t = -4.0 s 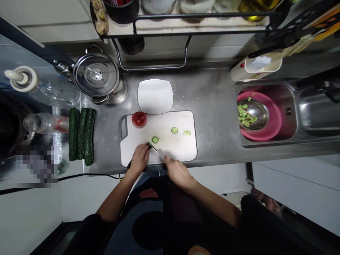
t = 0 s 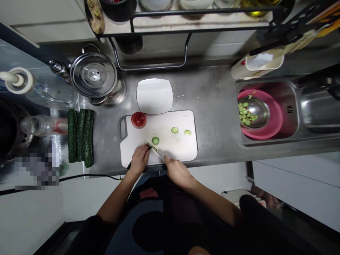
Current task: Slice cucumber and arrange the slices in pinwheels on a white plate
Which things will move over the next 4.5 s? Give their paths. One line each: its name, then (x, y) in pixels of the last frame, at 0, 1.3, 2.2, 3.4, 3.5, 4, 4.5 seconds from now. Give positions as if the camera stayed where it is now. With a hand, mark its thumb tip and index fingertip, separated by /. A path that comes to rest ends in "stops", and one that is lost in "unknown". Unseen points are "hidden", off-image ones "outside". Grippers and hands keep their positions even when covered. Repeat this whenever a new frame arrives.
kitchen knife with black handle: (159, 153) (159, 154) (156, 149) (163, 149) (163, 150) (169, 150) (184, 158)
short dark green cucumber piece: (130, 165) (130, 165) (130, 165) (128, 142) (125, 148) stops
round cucumber slice: (155, 141) (155, 141) (155, 141) (155, 141) (155, 142) (155, 137) (151, 135)
left hand: (148, 150)/(150, 147) (148, 151)/(150, 148) (148, 150)/(151, 147) (136, 139)/(133, 134) (152, 146)/(153, 140) (160, 143)/(161, 141) (152, 140)/(151, 132)
right hand: (172, 166)/(164, 163) (172, 167)/(164, 163) (167, 162)/(159, 158) (169, 157)/(166, 150) (169, 156)/(166, 150) (173, 158)/(170, 156) (189, 162)/(190, 165)

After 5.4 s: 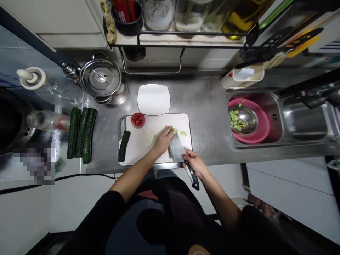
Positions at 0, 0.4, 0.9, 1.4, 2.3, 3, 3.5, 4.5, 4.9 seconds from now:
kitchen knife with black handle: (180, 154) (190, 164) (184, 158) (166, 152) (156, 150) (156, 149) (154, 148) (169, 154) (172, 153)
round cucumber slice: hidden hidden hidden (149, 138) (148, 138) (148, 138) (149, 138) (144, 133) (143, 133)
left hand: (171, 135)/(175, 131) (172, 134)/(175, 130) (168, 134)/(168, 132) (145, 138)/(147, 137) (147, 142)/(147, 137) (146, 142)/(147, 137) (146, 142)/(147, 137) (141, 131)/(144, 131) (170, 127)/(172, 125)
right hand: (180, 156)/(181, 155) (193, 167)/(194, 168) (189, 164)/(187, 166) (175, 160)/(170, 158) (165, 162)/(160, 157) (165, 162)/(159, 156) (164, 161)/(158, 157) (181, 173)/(174, 165) (184, 173)/(176, 167)

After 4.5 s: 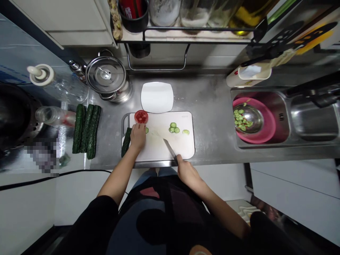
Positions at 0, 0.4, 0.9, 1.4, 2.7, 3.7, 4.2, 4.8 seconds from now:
kitchen knife with black handle: (172, 151) (174, 151) (174, 152) (174, 150) (161, 148) (160, 147) (168, 152) (171, 151)
round cucumber slice: hidden hidden hidden (155, 138) (152, 138) (152, 138) (153, 139) (145, 130)
left hand: (144, 128)/(146, 129) (173, 125)/(175, 123) (173, 126)/(176, 126) (152, 136)/(153, 135) (149, 142)/(150, 138) (149, 141)/(150, 138) (150, 138)/(151, 139) (162, 128)/(164, 127)
right hand: (183, 170)/(176, 162) (185, 170)/(178, 164) (185, 170)/(179, 163) (185, 167)/(179, 161) (171, 162)/(164, 156) (170, 162)/(164, 157) (181, 172)/(174, 163) (184, 170)/(176, 162)

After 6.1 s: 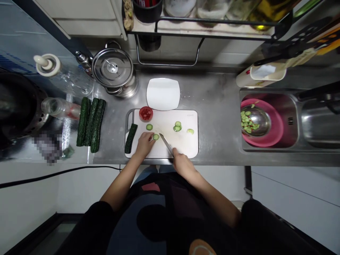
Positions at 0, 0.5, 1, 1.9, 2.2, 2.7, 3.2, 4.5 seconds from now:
kitchen knife with black handle: (168, 145) (164, 147) (163, 146) (165, 151) (169, 153) (170, 142) (173, 142) (170, 144)
round cucumber slice: (156, 137) (156, 136) (156, 136) (156, 137) (157, 137) (153, 132) (149, 127) (149, 127)
left hand: (153, 140)/(155, 134) (154, 139)/(155, 136) (154, 139)/(155, 136) (154, 139)/(155, 137) (156, 137)/(156, 136) (154, 121)/(155, 120) (175, 125)/(179, 122) (158, 137)/(158, 138)
right hand: (178, 162)/(172, 155) (172, 164)/(167, 157) (172, 163)/(167, 158) (175, 167)/(169, 162) (180, 173)/(174, 164) (180, 160)/(174, 152) (184, 160)/(177, 153) (180, 160)/(174, 153)

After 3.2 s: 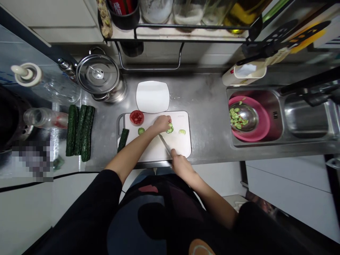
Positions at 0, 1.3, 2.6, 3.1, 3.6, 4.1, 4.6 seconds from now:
kitchen knife with black handle: (166, 145) (163, 147) (163, 147) (160, 149) (159, 149) (168, 144) (164, 143)
round cucumber slice: (171, 126) hidden (151, 138) stops
left hand: (167, 127)/(171, 125) (151, 141)/(151, 141) (150, 144)/(153, 143) (151, 142)/(152, 141) stops
right hand: (178, 162)/(171, 156) (174, 163)/(168, 156) (174, 162)/(168, 155) (172, 164)/(165, 158) (170, 160)/(164, 156) (178, 149)/(168, 145) (177, 156)/(169, 150)

